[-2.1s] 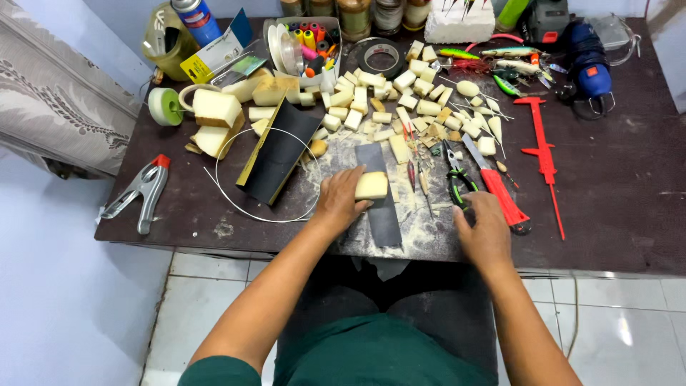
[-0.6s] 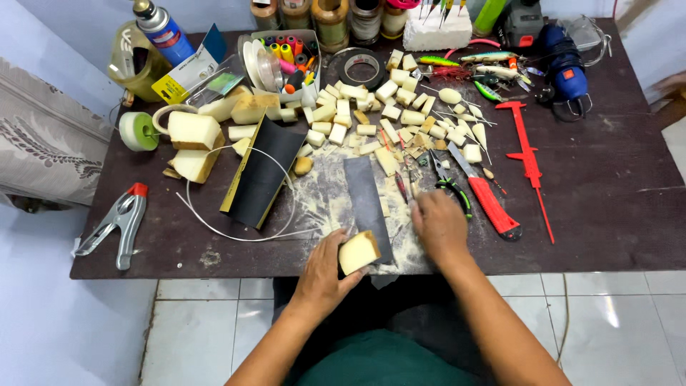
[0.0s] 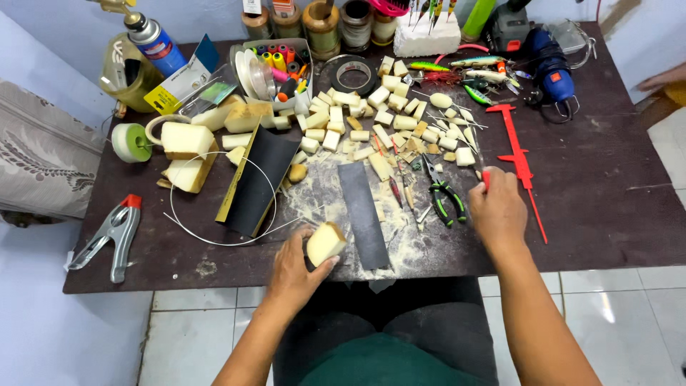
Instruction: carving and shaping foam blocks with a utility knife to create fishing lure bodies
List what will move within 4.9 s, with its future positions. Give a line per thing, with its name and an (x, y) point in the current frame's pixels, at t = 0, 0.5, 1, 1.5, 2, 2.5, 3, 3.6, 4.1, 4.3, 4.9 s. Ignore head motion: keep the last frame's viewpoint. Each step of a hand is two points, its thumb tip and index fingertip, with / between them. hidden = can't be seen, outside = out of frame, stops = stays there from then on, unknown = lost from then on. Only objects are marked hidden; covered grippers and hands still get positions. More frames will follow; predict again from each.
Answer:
pale foam block: (326, 243) (360, 239) (348, 210) (336, 206) (333, 210) (307, 203) (323, 207) (351, 196) stops
red utility knife: (486, 180) (400, 201) (403, 201) (396, 209) (403, 193) (367, 237) (412, 213) (393, 248) (393, 223) (386, 223) (377, 220)
gray sandpaper strip: (362, 214) (362, 214) (362, 214) (362, 214) (362, 214) (355, 199) (404, 180) (408, 189) stops
left hand: (335, 262)/(312, 234) (368, 259)/(348, 231) (346, 230)/(339, 198) (335, 228)/(326, 194) (333, 232)/(323, 199) (313, 222)/(294, 193) (325, 229)/(313, 194) (350, 221)/(336, 180) (361, 205)/(353, 175) (357, 206)/(353, 181) (354, 206)/(351, 182)
right hand: (483, 186)/(489, 172) (399, 179)/(389, 178) (403, 180)/(391, 178) (387, 219)/(387, 205) (399, 204)/(401, 197) (354, 249)/(370, 226) (401, 220)/(417, 209) (387, 232)/(382, 223) (386, 231)/(397, 201) (384, 239)/(390, 204) (377, 236)/(377, 204)

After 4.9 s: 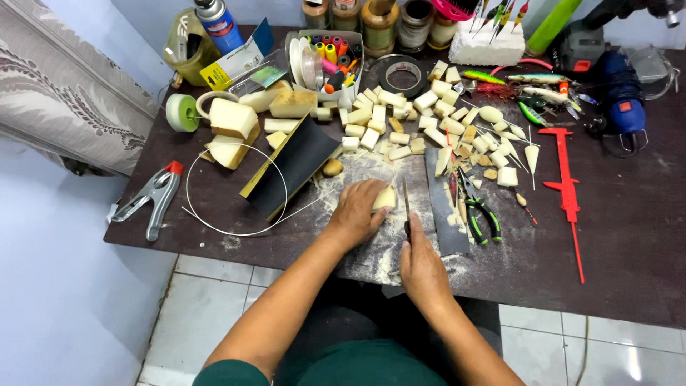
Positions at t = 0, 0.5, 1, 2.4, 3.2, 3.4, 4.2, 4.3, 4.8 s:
red utility knife: (408, 228) (417, 257) (405, 230) (393, 220) (392, 218) (392, 217) (395, 225) stops
left hand: (386, 210)/(387, 186) (377, 211)/(376, 178) (371, 203)/(371, 177) (383, 204)/(386, 189) stops
right hand: (406, 245)/(411, 212) (417, 265)/(428, 232) (403, 244)/(411, 212) (391, 252)/(393, 218) (391, 250)/(393, 215) (393, 247)/(393, 213) (387, 234)/(401, 244) (389, 235)/(400, 242) (394, 254)/(401, 221)

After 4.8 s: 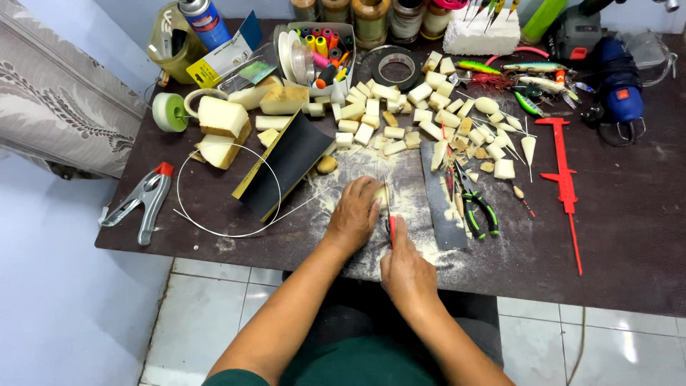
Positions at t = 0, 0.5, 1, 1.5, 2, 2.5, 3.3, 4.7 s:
red utility knife: (391, 226) (389, 223) (389, 218) (388, 214) (388, 214) (390, 227) (412, 246) (385, 220)
left hand: (377, 201)/(381, 184) (375, 204)/(381, 184) (375, 203)/(380, 183) (375, 204)/(380, 184) (376, 206)/(380, 186) (377, 205)/(379, 184) (344, 219)/(357, 183) (366, 195)/(370, 180)
right hand: (391, 252)/(398, 218) (393, 258)/(394, 218) (389, 255)/(393, 219) (394, 249)/(391, 214) (394, 249)/(391, 214) (394, 266)/(394, 228) (413, 277)/(418, 239) (385, 259)/(387, 219)

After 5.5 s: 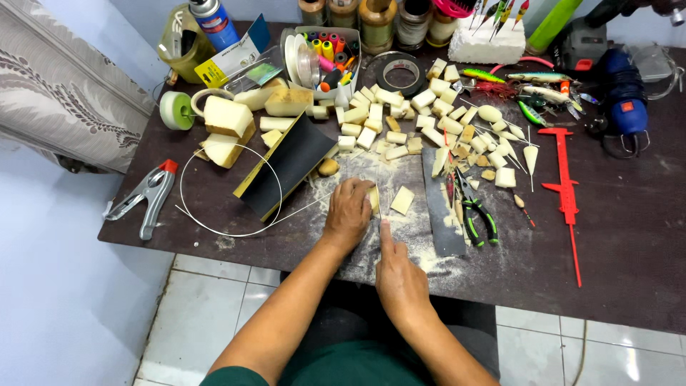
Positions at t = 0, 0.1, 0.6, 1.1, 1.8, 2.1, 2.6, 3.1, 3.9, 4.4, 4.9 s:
pale foam block: (372, 198) (372, 199) (371, 200) (370, 198) (372, 198) (365, 204) (363, 203) stops
red utility knife: (384, 221) (383, 221) (382, 223) (382, 225) (387, 247) (398, 251) (399, 245) (385, 236) (375, 225) stops
left hand: (366, 198)/(372, 184) (366, 198)/(372, 183) (366, 202)/(372, 186) (366, 201)/(371, 185) (366, 201)/(371, 185) (354, 197)/(355, 188) (359, 225)/(361, 188) (361, 209)/(354, 180) (366, 198)/(361, 189) stops
right hand: (382, 262)/(384, 224) (382, 261)/(384, 224) (388, 256)/(386, 220) (390, 265)/(384, 227) (394, 284)/(389, 243) (400, 288)/(403, 248) (402, 281)/(403, 241) (387, 271)/(391, 229) (372, 264)/(376, 227) (375, 261)/(377, 224) (379, 257)/(374, 223)

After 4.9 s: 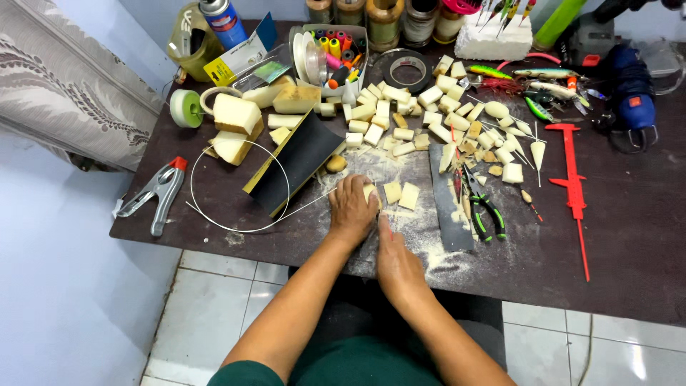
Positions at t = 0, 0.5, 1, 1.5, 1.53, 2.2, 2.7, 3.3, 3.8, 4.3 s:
red utility knife: (382, 217) (404, 245) (407, 246) (384, 227) (383, 227) (378, 224) stops
left hand: (373, 196)/(368, 183) (369, 196)/(374, 180) (360, 219)/(358, 175) (366, 203)/(366, 185) stops
right hand: (388, 250)/(383, 217) (405, 275)/(409, 237) (412, 277)/(414, 239) (385, 262)/(389, 225) (383, 263)/(387, 224) (377, 262)/(381, 224) stops

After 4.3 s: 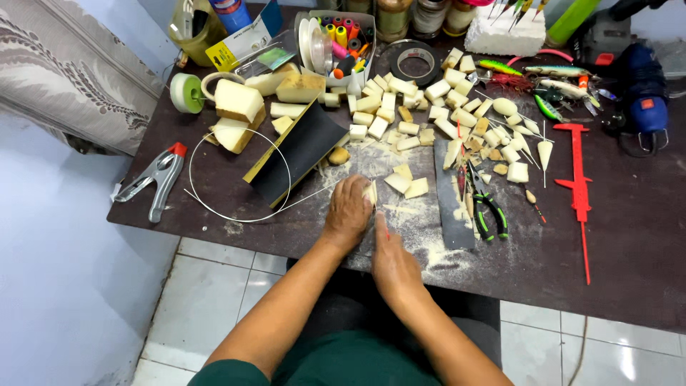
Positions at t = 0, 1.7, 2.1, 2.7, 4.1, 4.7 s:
pale foam block: (369, 194) (353, 212) (353, 212) (353, 212) (309, 254) (354, 200)
red utility knife: (378, 218) (411, 243) (410, 250) (414, 252) (400, 223) (388, 233)
left hand: (366, 201)/(368, 185) outside/(465, 369) (408, 374)/(401, 380) (382, 290)/(358, 290) (321, 269)/(295, 242) (362, 222)/(348, 184)
right hand: (382, 254)/(381, 216) (409, 271)/(414, 234) (413, 273)/(413, 236) (414, 278)/(420, 242) (400, 245)/(404, 230) (386, 257)/(394, 220)

